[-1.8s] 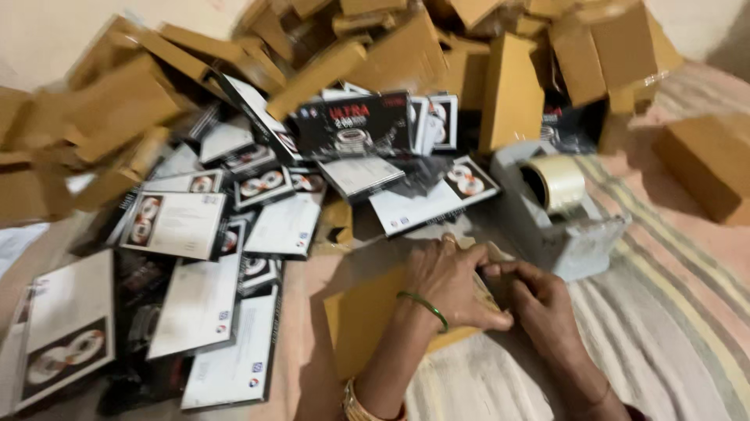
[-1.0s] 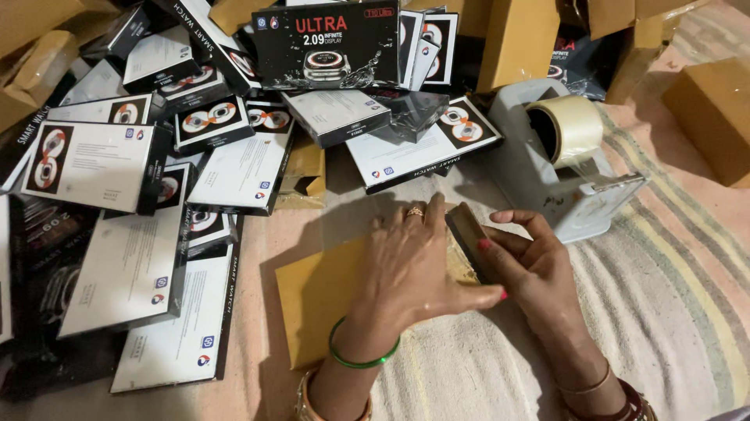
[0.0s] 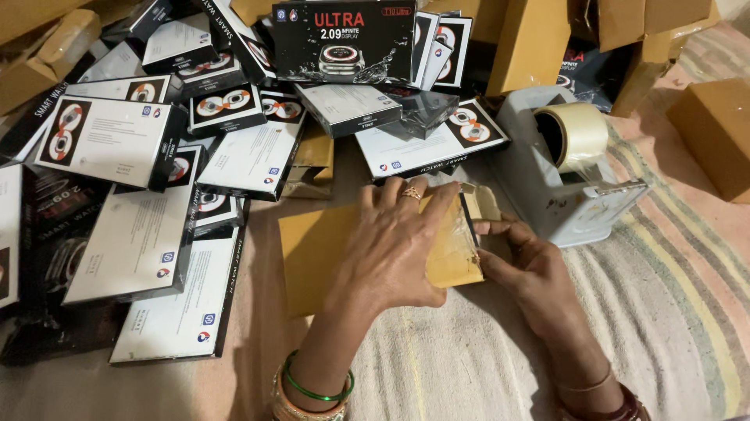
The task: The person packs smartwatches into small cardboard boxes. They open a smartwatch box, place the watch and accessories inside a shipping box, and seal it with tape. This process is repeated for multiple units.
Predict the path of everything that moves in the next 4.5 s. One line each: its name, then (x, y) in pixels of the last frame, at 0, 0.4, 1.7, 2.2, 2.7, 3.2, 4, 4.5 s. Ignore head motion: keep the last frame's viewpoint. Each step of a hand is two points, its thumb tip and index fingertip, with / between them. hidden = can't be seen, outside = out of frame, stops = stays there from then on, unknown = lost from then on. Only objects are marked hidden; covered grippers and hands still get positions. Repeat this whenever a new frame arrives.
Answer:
brown cardboard shipping box: (381, 249) (380, 240) (400, 241) (395, 241) (390, 243) (373, 266) (362, 268) (361, 268)
black smartwatch box: hidden (474, 217) (498, 227) (491, 227) (484, 223) hidden hidden hidden
left hand: (429, 299)/(446, 178) (434, 296)/(463, 172) (449, 298)/(481, 176) (440, 299)/(463, 178) (439, 299)/(467, 178) (460, 305)/(447, 188) (454, 303)/(448, 230) (423, 328)/(422, 207)
right hand: (476, 255)/(474, 229) (480, 250)/(475, 238) (504, 243)/(487, 235) (511, 230)/(489, 229) (494, 244)/(469, 241) (473, 254)/(483, 242) (475, 254)/(485, 231) (459, 262)/(474, 240)

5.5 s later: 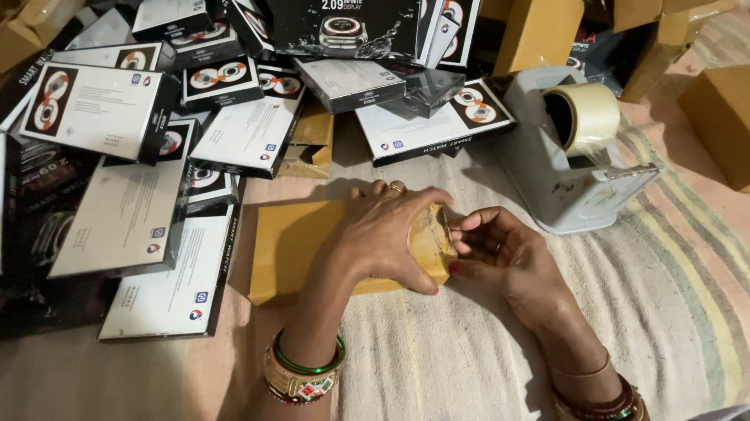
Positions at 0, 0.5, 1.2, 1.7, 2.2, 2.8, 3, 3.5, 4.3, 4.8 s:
brown cardboard shipping box: (352, 248) (350, 242) (401, 218) (421, 223) (409, 229) (410, 225) (404, 230) (388, 231) (394, 223) (396, 220)
strip of clear tape: hidden hidden hidden hidden hidden hidden hidden (614, 155) (649, 161) (639, 188)
left hand: (422, 298)/(442, 202) (423, 288)/(447, 199) (490, 243)/(500, 117) (484, 198)/(500, 125) (483, 197)/(493, 150) (491, 164)/(482, 135) (490, 171)/(480, 139) (482, 165)/(468, 131) (472, 152)/(457, 117) (468, 155)/(456, 118)
right hand: (455, 269)/(463, 229) (454, 265)/(463, 228) (492, 220)/(506, 168) (525, 220)/(538, 191) (504, 230)/(525, 201) (556, 223)/(554, 199) (625, 203)/(651, 192) (632, 147)/(618, 153) (699, 173)/(695, 173) (632, 196)/(642, 197)

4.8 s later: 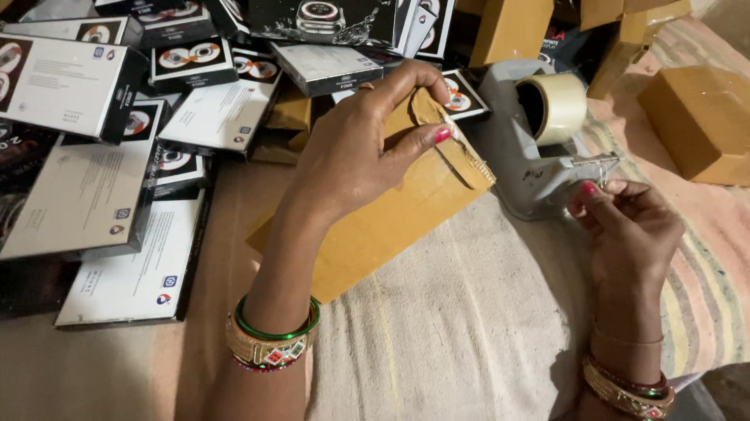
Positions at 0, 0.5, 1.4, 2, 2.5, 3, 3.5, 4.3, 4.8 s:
strip of clear tape: (602, 178) (578, 196) (480, 172) (470, 176) stops
left hand: (446, 134)/(435, 97) (447, 139)/(436, 99) (459, 162)/(437, 104) (449, 139)/(458, 109) (452, 176)/(449, 97) (438, 167)/(457, 94) (453, 136)/(458, 101) (451, 129)/(462, 105) (473, 120)/(455, 111)
right hand: (597, 185)/(605, 187) (579, 205)/(588, 197) (461, 168)/(571, 124) (493, 200)/(489, 153) (472, 195)/(498, 147) (475, 209)/(498, 152) (491, 193)/(496, 157) (503, 198)/(492, 162) (491, 198)/(486, 162)

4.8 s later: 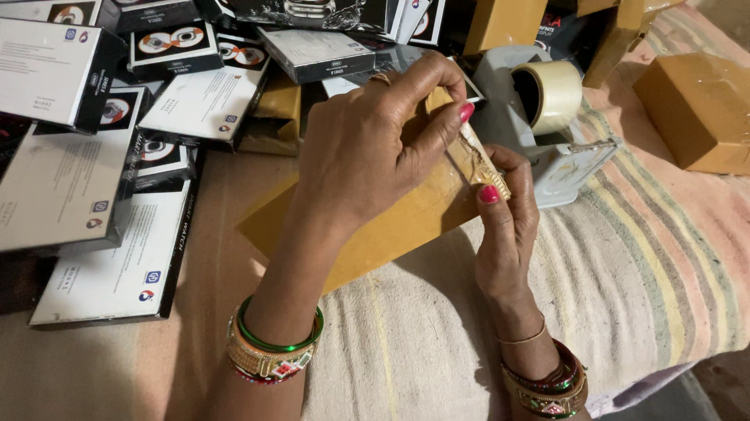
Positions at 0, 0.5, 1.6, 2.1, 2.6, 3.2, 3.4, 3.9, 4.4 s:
brown cardboard shipping box: (377, 196) (375, 193) hidden (742, 87) hidden hidden hidden hidden hidden
black and white smartwatch box: (369, 84) (369, 84) (369, 84) (369, 84) (398, 74) (439, 109) (417, 160) (423, 142) (468, 66)
white tray with smartwatch and accessories: hidden hidden hidden hidden hidden hidden hidden (386, 187) (372, 192)
left hand: (469, 107)/(449, 97) (463, 120)/(446, 85) (346, 86)/(336, 71) (334, 108)/(324, 92) (323, 114)/(315, 90) (362, 121)/(362, 112) (351, 153)/(344, 155) (359, 158)/(345, 136) (329, 109)/(350, 125)
right hand: (487, 190)/(481, 152) (478, 195)/(485, 147) (706, 115)/(711, 109) (709, 96)/(712, 81) (372, 137)/(373, 82) (429, 87)/(439, 55) (380, 176)/(401, 107) (402, 149)/(395, 97) (439, 88)/(432, 55)

